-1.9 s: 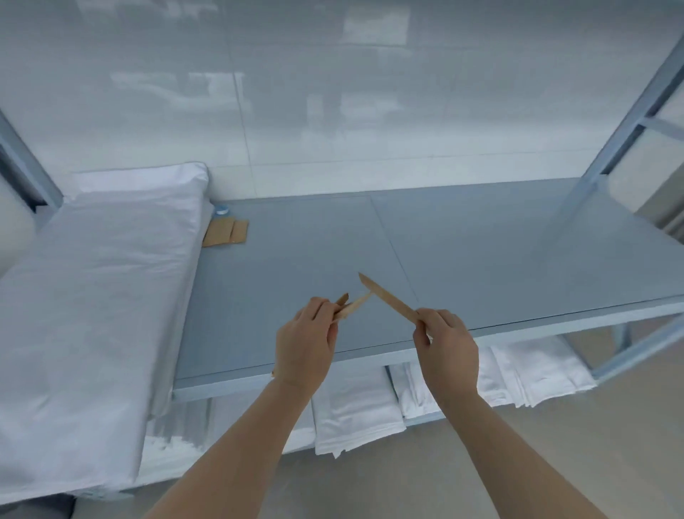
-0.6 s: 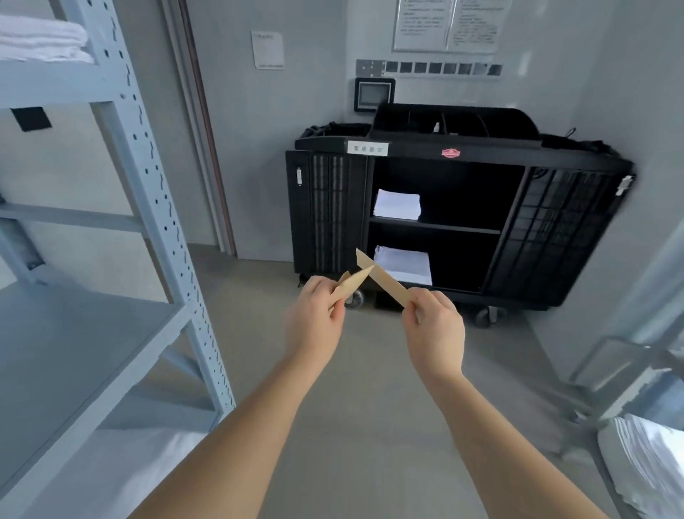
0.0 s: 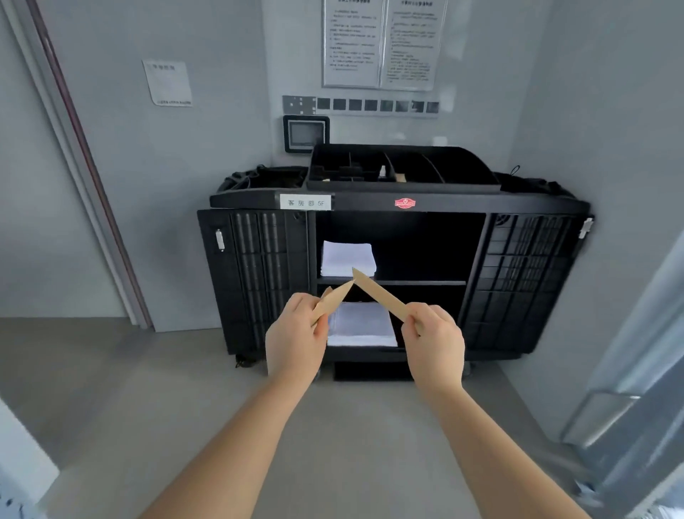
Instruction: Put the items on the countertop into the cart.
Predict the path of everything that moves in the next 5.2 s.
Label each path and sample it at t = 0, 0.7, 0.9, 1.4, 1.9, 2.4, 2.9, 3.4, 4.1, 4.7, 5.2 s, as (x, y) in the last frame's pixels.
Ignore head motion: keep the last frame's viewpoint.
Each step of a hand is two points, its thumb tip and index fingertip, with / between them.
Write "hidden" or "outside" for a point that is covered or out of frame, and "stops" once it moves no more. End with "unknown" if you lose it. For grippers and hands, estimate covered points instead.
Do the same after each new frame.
long kraft paper packet: (381, 295) (432, 190) (434, 183) (423, 160) (412, 164) (401, 180) stops
long kraft paper packet: (332, 301) (401, 193) (409, 183) (396, 151) (390, 148) (386, 153) (387, 156) (391, 146) (410, 155) (408, 187) (408, 191)
square kraft paper packet: (326, 293) (399, 188) (407, 179) (395, 147) (388, 144) (385, 149) (387, 151) (389, 145) (393, 135) (388, 157) (388, 158)
left hand: (323, 308)/(321, 313) (396, 195)/(395, 200) (404, 186)/(404, 191) (395, 156)/(391, 153) (389, 152)/(385, 150) (385, 156)/(382, 155) (386, 159)/(383, 157) (391, 149)/(388, 148) (392, 140)/(391, 138) (385, 160)/(385, 159) (385, 162)/(383, 160)
right hand: (414, 321)/(403, 316) (452, 203)/(446, 202) (452, 195)/(446, 194) (435, 166)/(433, 165) (415, 165)/(411, 163) (402, 191)/(396, 186) (400, 192)/(394, 185) (396, 162)/(394, 157) (410, 156)/(409, 154) (411, 180)/(403, 180) (408, 195)/(404, 186)

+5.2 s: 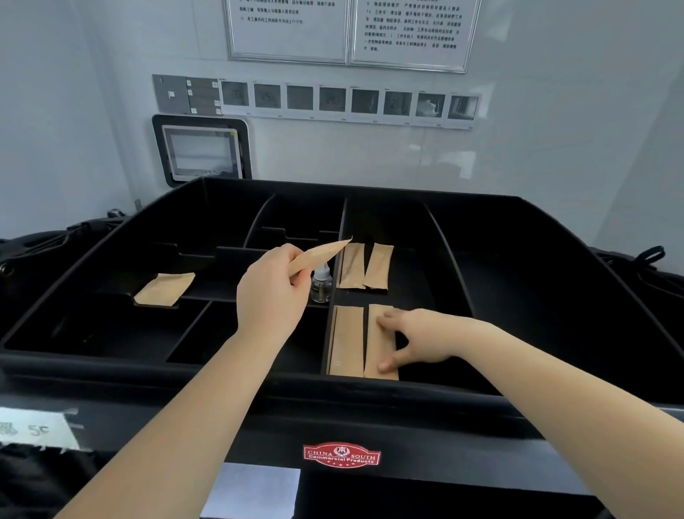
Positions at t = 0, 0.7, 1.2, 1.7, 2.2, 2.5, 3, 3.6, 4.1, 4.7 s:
square kraft paper packet: (317, 256) (311, 276) (174, 300) (62, 292) (79, 336) (85, 337) (82, 336) (87, 345) (87, 345) hidden
left hand: (307, 266)/(303, 258) (308, 280)/(309, 275) (168, 306)/(166, 307) (68, 321)/(69, 282) (29, 307)/(58, 272) (25, 311)/(56, 273) (31, 313)/(53, 271) (46, 357)/(75, 300) outside unknown
right hand: (377, 366)/(375, 313) (324, 283)/(310, 258) (200, 298)/(183, 290) (117, 296)/(99, 291) (114, 335)/(102, 341) (142, 330)/(101, 336) (129, 336)/(86, 332) (52, 378)/(75, 329) outside/(94, 488) unknown

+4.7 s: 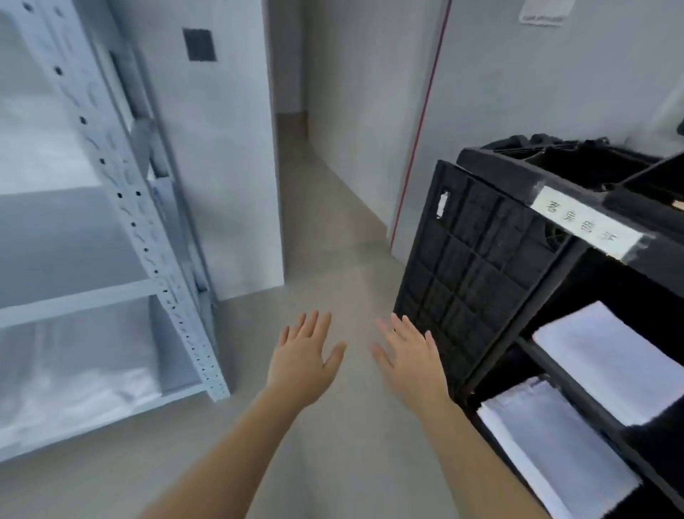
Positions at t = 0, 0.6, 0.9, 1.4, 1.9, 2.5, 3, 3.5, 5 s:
left hand: (340, 339)/(326, 307) outside outside outside outside outside outside outside outside
right hand: (373, 340)/(378, 313) outside outside outside outside outside outside outside outside

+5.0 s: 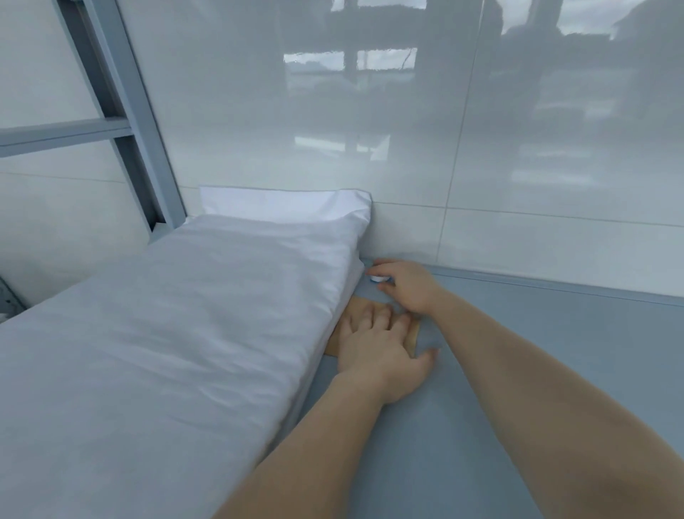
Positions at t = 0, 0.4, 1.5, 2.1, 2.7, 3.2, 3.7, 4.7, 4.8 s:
square kraft paper packet: (410, 334) (412, 335) outside outside hidden hidden hidden hidden hidden
square kraft paper packet: (358, 323) (360, 327) outside outside hidden hidden hidden hidden hidden
small blue item in clear wrapper: (379, 277) (420, 299) outside outside hidden hidden hidden hidden hidden
right hand: (381, 285)/(366, 271) (426, 305)/(408, 294) outside unknown

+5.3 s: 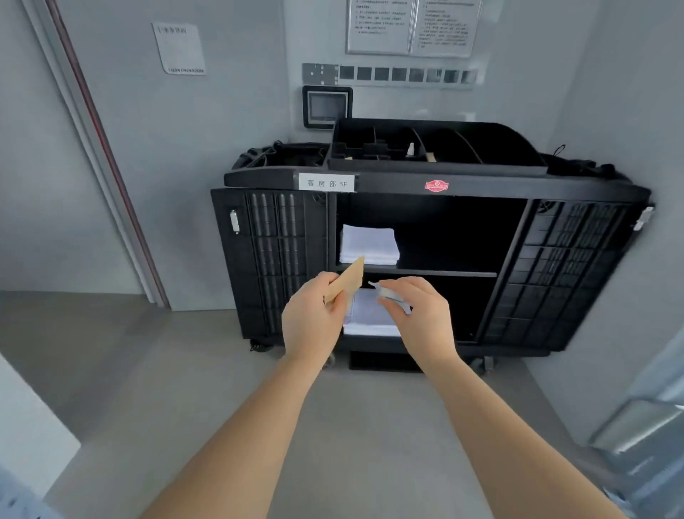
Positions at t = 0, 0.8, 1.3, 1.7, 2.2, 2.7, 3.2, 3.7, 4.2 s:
square kraft paper packet: (347, 280) (355, 146) (357, 123) (369, 120) (369, 127) (368, 128) (376, 126) (375, 127) (362, 148)
square kraft paper packet: (342, 280) (353, 146) (356, 122) (367, 120) (367, 126) (367, 127) (371, 133) (354, 124) (350, 127)
small blue item in clear wrapper: (390, 294) (386, 157) (383, 134) (383, 142) (381, 155) stops
left hand: (341, 289)/(342, 288) (355, 151)/(355, 147) (356, 127)/(355, 122) (366, 123)/(366, 119) (367, 129)/(366, 124) (367, 130)/(367, 125) (374, 130)/(375, 118) (353, 125)/(354, 118) (345, 127)/(346, 120)
right hand: (382, 298)/(377, 283) (382, 162)/(380, 154) (378, 136)/(380, 130) (384, 143)/(382, 141) (385, 160)/(383, 157) (386, 148)/(383, 135) (376, 131)/(376, 123) (376, 129)/(377, 122) (365, 147)/(365, 145)

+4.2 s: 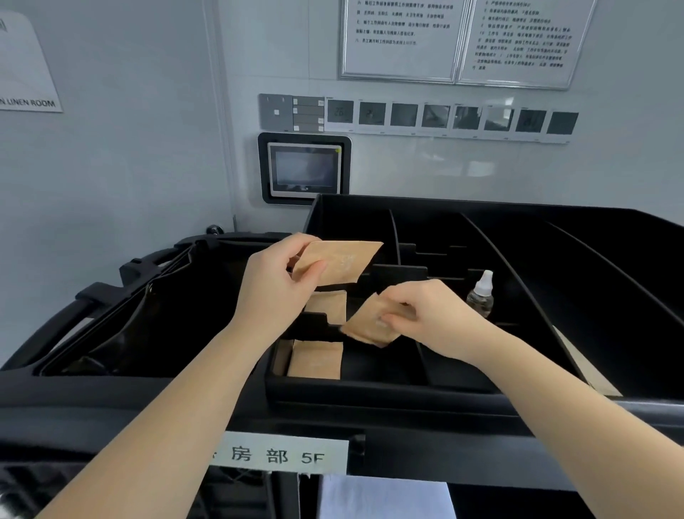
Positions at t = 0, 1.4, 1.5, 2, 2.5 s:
square kraft paper packet: (373, 320) (381, 364) stops
square kraft paper packet: (338, 261) (376, 276) (375, 272) (374, 283) (378, 305)
left hand: (324, 261)/(326, 241) (355, 266)/(362, 252) (353, 263)/(359, 257) (356, 268)/(366, 272) (366, 300)/(369, 305)
right hand: (381, 313)/(383, 320) (394, 255)/(392, 258) (393, 258)/(390, 258) (388, 273)/(386, 277) (394, 305)/(386, 309)

